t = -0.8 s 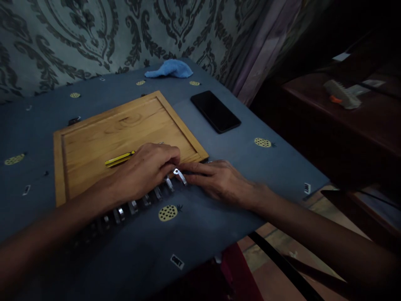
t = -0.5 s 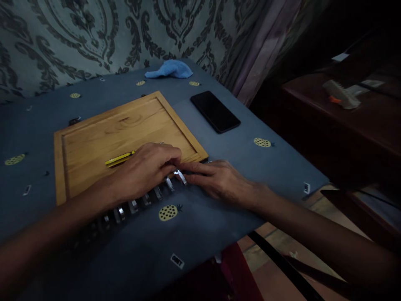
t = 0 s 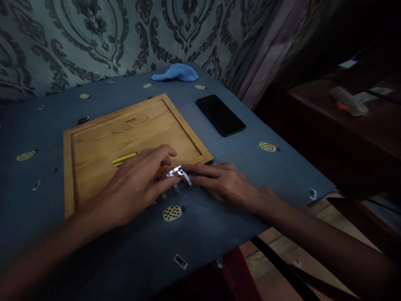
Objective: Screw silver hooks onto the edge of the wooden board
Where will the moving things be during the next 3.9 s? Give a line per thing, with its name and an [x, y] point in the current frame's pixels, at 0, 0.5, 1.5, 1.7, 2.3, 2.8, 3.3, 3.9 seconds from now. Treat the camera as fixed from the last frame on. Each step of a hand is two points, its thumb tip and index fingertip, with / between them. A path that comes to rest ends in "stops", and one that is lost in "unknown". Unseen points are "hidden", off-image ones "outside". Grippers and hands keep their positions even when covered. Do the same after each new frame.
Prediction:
yellow-handled screwdriver: [133, 156] [133, 156] [133, 156] [133, 156] [131, 157] [202, 93] [189, 127] [184, 132]
left hand: [179, 176]/[177, 157] [184, 186]/[182, 154] [186, 184]/[178, 155] [186, 186]/[179, 163] [186, 184]/[177, 167] stops
right hand: [201, 178]/[183, 179] [197, 179]/[183, 179] [200, 177]/[185, 178] [204, 146]/[184, 145] [139, 154]/[133, 155] [188, 90]/[191, 89] [171, 132]/[189, 130] [166, 141]/[186, 138]

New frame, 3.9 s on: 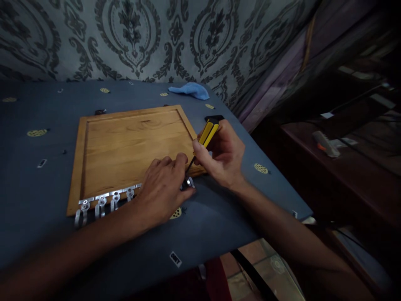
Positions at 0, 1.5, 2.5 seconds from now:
right hand: [187, 144]/[204, 145] [184, 154]/[187, 134] [195, 140]/[199, 143]

